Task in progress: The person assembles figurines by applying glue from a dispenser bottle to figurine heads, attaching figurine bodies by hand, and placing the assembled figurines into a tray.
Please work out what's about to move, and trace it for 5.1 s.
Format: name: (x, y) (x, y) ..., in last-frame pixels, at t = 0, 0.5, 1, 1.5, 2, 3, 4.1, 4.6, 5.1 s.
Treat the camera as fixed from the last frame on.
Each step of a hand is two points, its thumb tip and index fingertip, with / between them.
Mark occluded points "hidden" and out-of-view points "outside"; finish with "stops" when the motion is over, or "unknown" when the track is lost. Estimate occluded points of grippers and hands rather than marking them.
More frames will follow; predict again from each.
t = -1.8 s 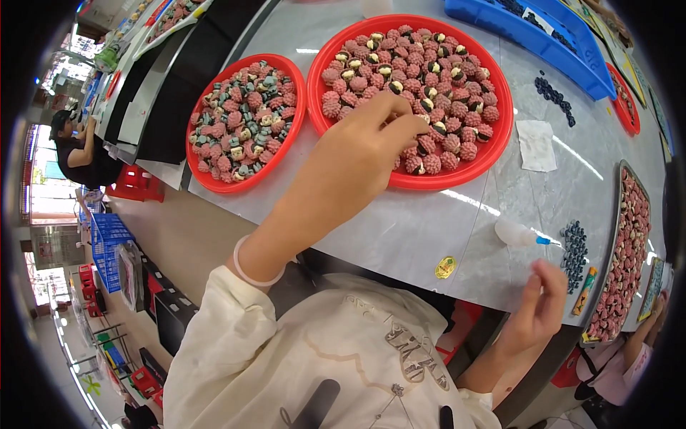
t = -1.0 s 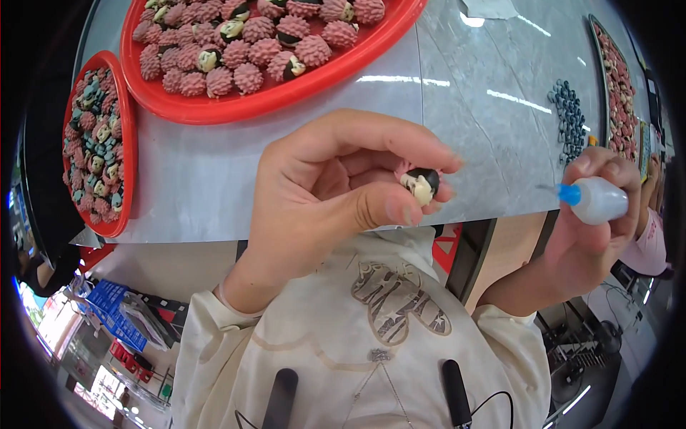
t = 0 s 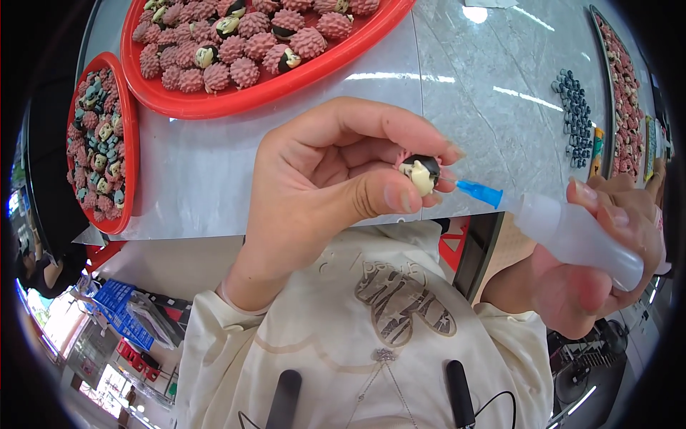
translucent glue bottle with blue needle tip: (573, 236) (608, 172) (522, 99) stops
pink-capped figurine head: (419, 173) (429, 175) (417, 178) (434, 181) (437, 182) (72, 141) hidden hidden hidden
blue-gray figurine body: hidden hidden hidden (580, 154) (474, 190) hidden hidden hidden hidden
orange and green lighter: (597, 150) (597, 150) (597, 150) (597, 150) (597, 150) (597, 150) (597, 150) (598, 150) (646, 159)
left hand: (426, 198)/(415, 130) (439, 197)/(417, 136) (417, 209)/(403, 147) (444, 201)/(418, 140) (440, 201)/(418, 126) (95, 134)/(73, 109) outside outside outside
right hand: (573, 318)/(602, 205) (609, 211)/(617, 163) (552, 123)/(572, 108) (580, 160)/(586, 144) (466, 217)/(495, 174) (472, 266)/(499, 178) (612, 148)/(620, 140) (594, 160)/(600, 145) (637, 159)/(634, 142)

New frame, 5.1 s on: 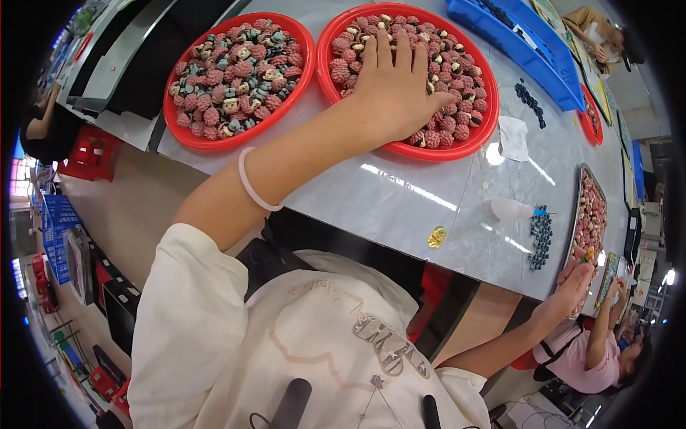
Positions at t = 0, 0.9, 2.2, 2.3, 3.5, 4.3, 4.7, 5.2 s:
translucent glue bottle with blue needle tip: (511, 210) (511, 210) (511, 210) (511, 210) (506, 210) (519, 218) (517, 219) (525, 213)
orange and green lighter: (586, 257) (558, 222) (569, 236) (570, 240) (552, 272) stops
left hand: (447, 96)/(420, 41) (447, 93)/(421, 43) (422, 90)/(412, 44) (422, 90)/(412, 44) unknown
right hand: (580, 260)/(581, 252) (570, 211)/(553, 221) (589, 228)/(565, 229) (587, 236)/(566, 233) (488, 216)/(509, 194) (510, 223)/(520, 224) (508, 225)/(519, 225) (519, 219)/(526, 210)

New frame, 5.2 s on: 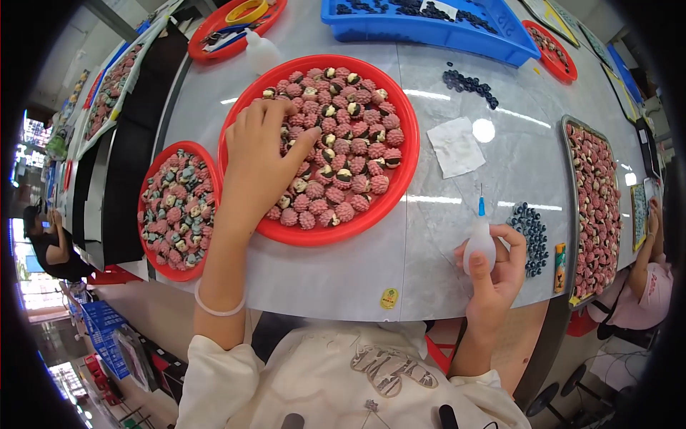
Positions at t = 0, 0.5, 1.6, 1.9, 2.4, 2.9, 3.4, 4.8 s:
translucent glue bottle with blue needle tip: (479, 247) (475, 245) (471, 274) (460, 275) (447, 307) (475, 250) (441, 236) (441, 236)
pink-capped figurine head: hidden (298, 119) (374, 286) (371, 284) (372, 283) (377, 285) (376, 286) (380, 294)
left hand: (312, 136)/(293, 108) (306, 127)/(297, 114) (371, 294)/(376, 264) (364, 291)/(375, 261) (367, 288)/(378, 262) (373, 289)/(381, 264) (367, 292)/(375, 266) (374, 300)/(380, 269)
right hand: (478, 250)/(492, 229) (474, 249)/(485, 226) (501, 291)/(492, 242) (503, 297)/(483, 245) (481, 343)/(485, 278) (487, 271)/(506, 243) (521, 243)/(529, 232) (415, 308)/(419, 284)

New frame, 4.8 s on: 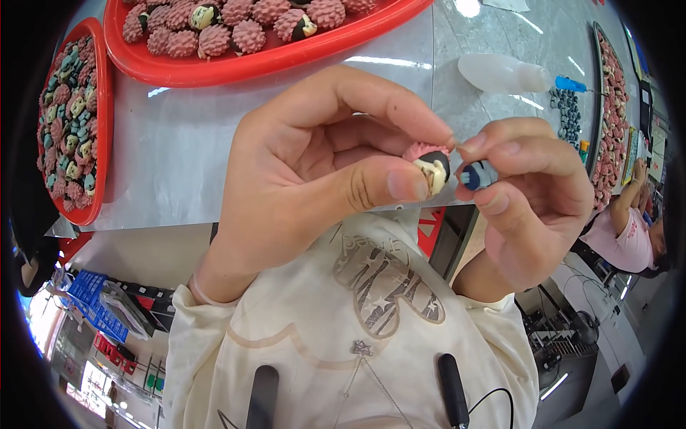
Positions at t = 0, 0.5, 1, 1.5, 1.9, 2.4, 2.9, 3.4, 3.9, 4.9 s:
translucent glue bottle with blue needle tip: (504, 75) (504, 75) (504, 75) (504, 75) (504, 75) (504, 75) (496, 74) (596, 138) (609, 179) (620, 198)
pink-capped figurine head: (430, 169) (429, 165) (313, 151) (61, 102) hidden hidden hidden hidden hidden hidden
blue-gray figurine body: (479, 175) (455, 172) (339, 159) hidden hidden hidden hidden hidden hidden hidden
pink-capped figurine head: hidden hidden hidden hidden hidden hidden (409, 146) (424, 149) (412, 147) (408, 143)
left hand: (434, 186)/(415, 117) (429, 180)/(410, 128) (333, 187)/(335, 104) (69, 98)/(66, 81) (152, 23)/(156, 2) (129, 32)/outside (430, 180)/(441, 138) (419, 170)/(437, 124) (406, 161)/(414, 105) (405, 152)/(409, 105)
right hand: (488, 199)/(495, 153) (441, 182)/(477, 171) (441, 232)/(473, 180) (502, 168)/(499, 137) (530, 165)/(524, 148) (549, 138)/(546, 112) (498, 97)/(506, 56) (602, 171)/(578, 99) (616, 205)/(591, 124) (606, 249)/(613, 166)

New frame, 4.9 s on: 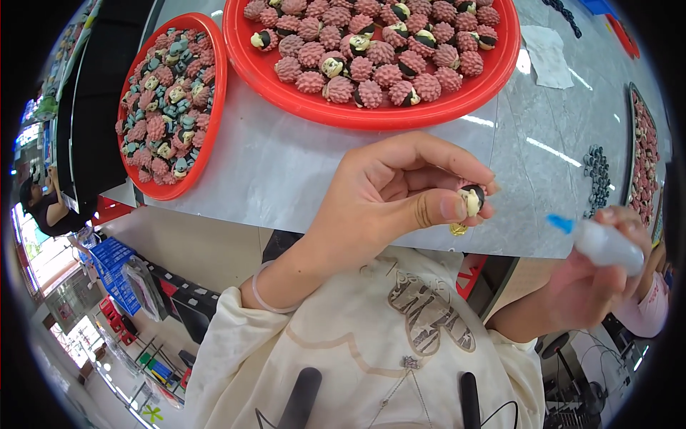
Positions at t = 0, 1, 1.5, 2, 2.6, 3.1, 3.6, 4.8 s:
translucent glue bottle with blue needle tip: (606, 245) (558, 175) stops
pink-capped figurine head: (471, 199) (467, 204) (472, 212) (474, 212) (474, 208) (261, 95) (136, 96) hidden
blue-gray figurine body: hidden hidden (524, 237) (497, 224) (490, 213) (278, 101) (138, 87) hidden
left hand: (470, 205)/(474, 172) (461, 210)/(467, 175) (469, 228)/(467, 177) (477, 224)/(467, 177) (478, 227)/(471, 182) (307, 125)/(290, 74) (149, 87)/(141, 73) (141, 82)/(136, 52)
right hand: (605, 291)/(619, 225) (597, 187)/(604, 177) (528, 264)/(536, 224) (479, 259)/(518, 221) (478, 224)/(509, 215) (483, 246)/(503, 195) (501, 215)/(506, 183) (496, 208)/(497, 192)

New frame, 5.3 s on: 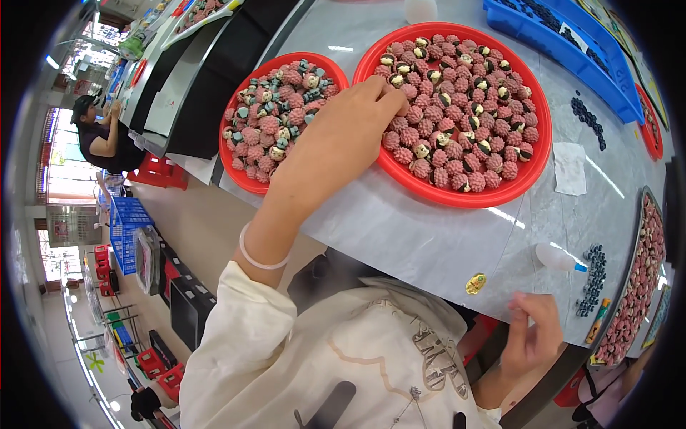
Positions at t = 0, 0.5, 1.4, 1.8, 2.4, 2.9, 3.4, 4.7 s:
translucent glue bottle with blue needle tip: (554, 256) (554, 256) (568, 296) (562, 299) (564, 308) (554, 257) (549, 253) (549, 253)
pink-capped figurine head: (408, 136) (444, 171) (500, 271) (499, 270) (497, 272) (497, 272) (496, 274) (499, 280)
left hand: (382, 116)/(392, 111) (436, 166)/(446, 158) (500, 276)/(503, 248) (502, 273)/(507, 248) (500, 274)/(505, 252) (499, 274)/(501, 253) (497, 277)/(501, 257) (501, 286)/(501, 258)
right hand: (521, 305)/(524, 296) (585, 291)/(596, 274) (577, 339)/(586, 285) (566, 345)/(584, 292) (566, 353)/(591, 307) (544, 265)/(567, 250) (588, 263)/(595, 252) (501, 305)/(527, 286)

